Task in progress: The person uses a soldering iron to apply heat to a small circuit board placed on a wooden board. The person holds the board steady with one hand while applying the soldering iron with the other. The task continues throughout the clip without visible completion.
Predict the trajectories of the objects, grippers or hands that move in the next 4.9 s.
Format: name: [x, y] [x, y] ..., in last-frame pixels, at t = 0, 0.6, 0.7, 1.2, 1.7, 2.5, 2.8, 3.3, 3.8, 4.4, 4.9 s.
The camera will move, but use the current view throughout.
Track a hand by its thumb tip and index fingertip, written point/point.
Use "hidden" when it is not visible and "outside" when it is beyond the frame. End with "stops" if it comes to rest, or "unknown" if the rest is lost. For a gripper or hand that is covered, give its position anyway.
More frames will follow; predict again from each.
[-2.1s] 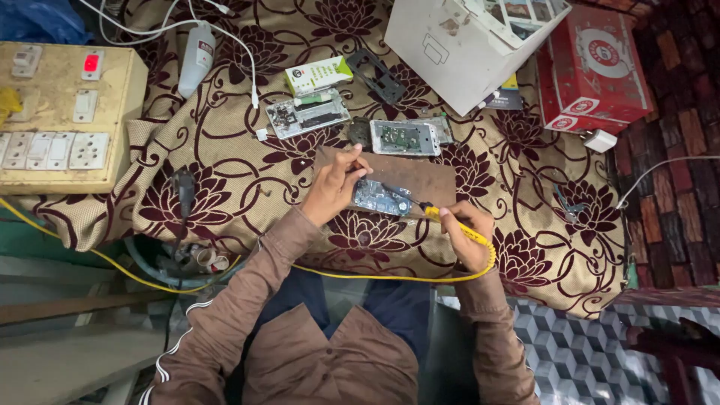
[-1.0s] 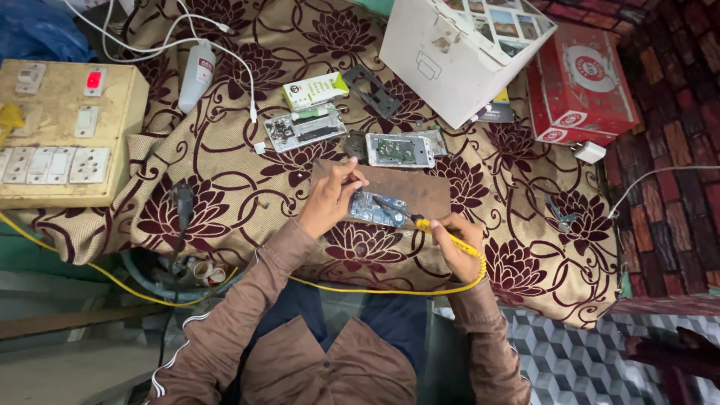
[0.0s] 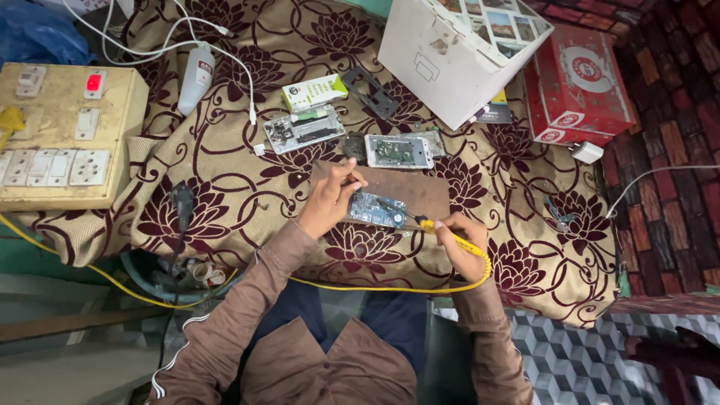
yellow soldering iron: [428, 225] [423, 223] [429, 224] [454, 234] [455, 232] [455, 231] [454, 234] [455, 236] [453, 234] [446, 224] [426, 216]
right hand: [438, 226]/[438, 234] [433, 225]/[432, 231] [440, 225]/[439, 230] [466, 232]/[468, 239] [465, 232]/[467, 239] [466, 230]/[467, 237] [464, 232]/[466, 239] [464, 234]/[466, 240] [462, 232]/[465, 239] [457, 223]/[455, 232] [436, 216]/[436, 227]

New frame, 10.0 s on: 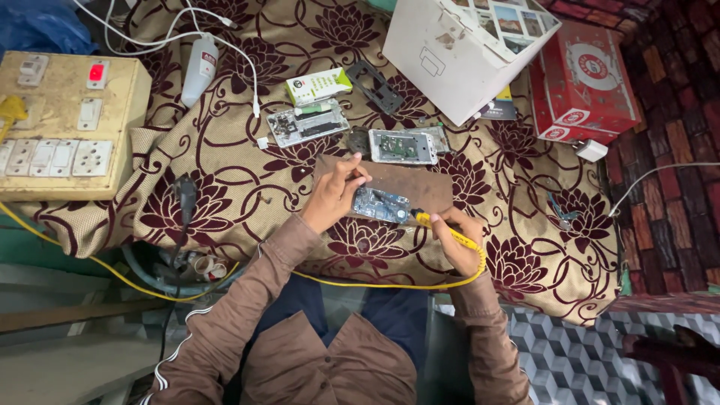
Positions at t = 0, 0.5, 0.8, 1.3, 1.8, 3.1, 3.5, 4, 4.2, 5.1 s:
yellow soldering iron: [424, 218] [427, 220] [453, 222] [461, 234] [461, 233] [456, 226] [427, 214] stops
right hand: [435, 218]/[435, 228] [438, 220]/[438, 229] [465, 223]/[464, 230] [472, 233]/[472, 239] [473, 232]/[474, 239] [469, 226]/[467, 233] [439, 215]/[440, 224] [436, 213]/[435, 220] stops

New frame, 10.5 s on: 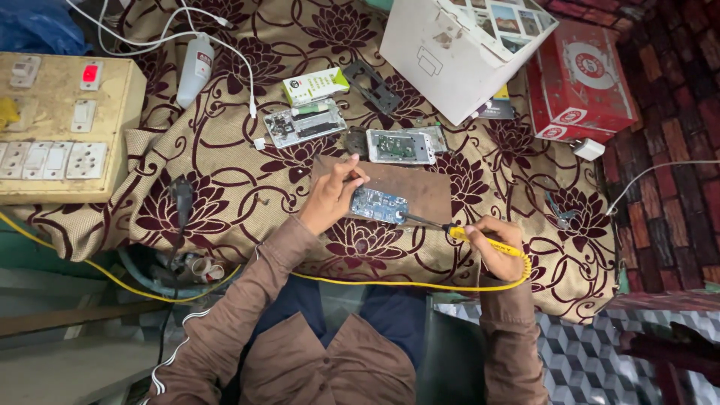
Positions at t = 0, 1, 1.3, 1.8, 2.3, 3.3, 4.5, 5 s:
yellow soldering iron: [457, 232] [460, 229] [459, 229] [455, 231] [459, 231] [419, 213] stops
right hand: [469, 230]/[470, 239] [473, 227]/[473, 238] [472, 226]/[472, 237] [467, 228]/[469, 236] [471, 227]/[473, 237] [430, 211]/[431, 223] [438, 214]/[438, 224] [433, 217]/[434, 228]

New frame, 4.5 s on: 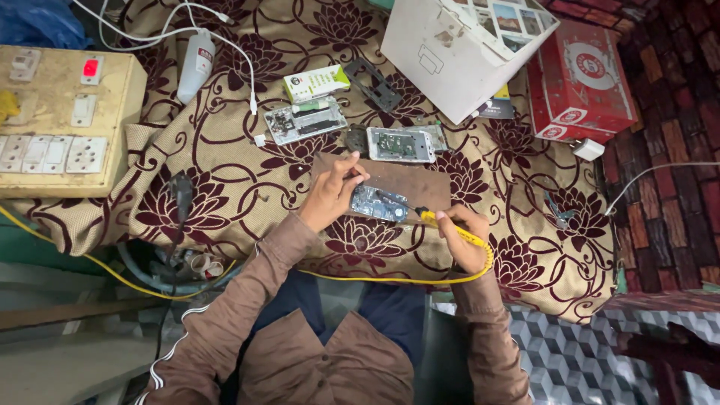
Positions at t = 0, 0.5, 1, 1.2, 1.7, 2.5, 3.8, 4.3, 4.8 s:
yellow soldering iron: [429, 216] [424, 218] [455, 237] [454, 236] [457, 235] stops
right hand: [440, 215]/[439, 225] [435, 218]/[435, 228] [467, 236]/[467, 245] [466, 234]/[466, 244] [469, 235]/[468, 245] stops

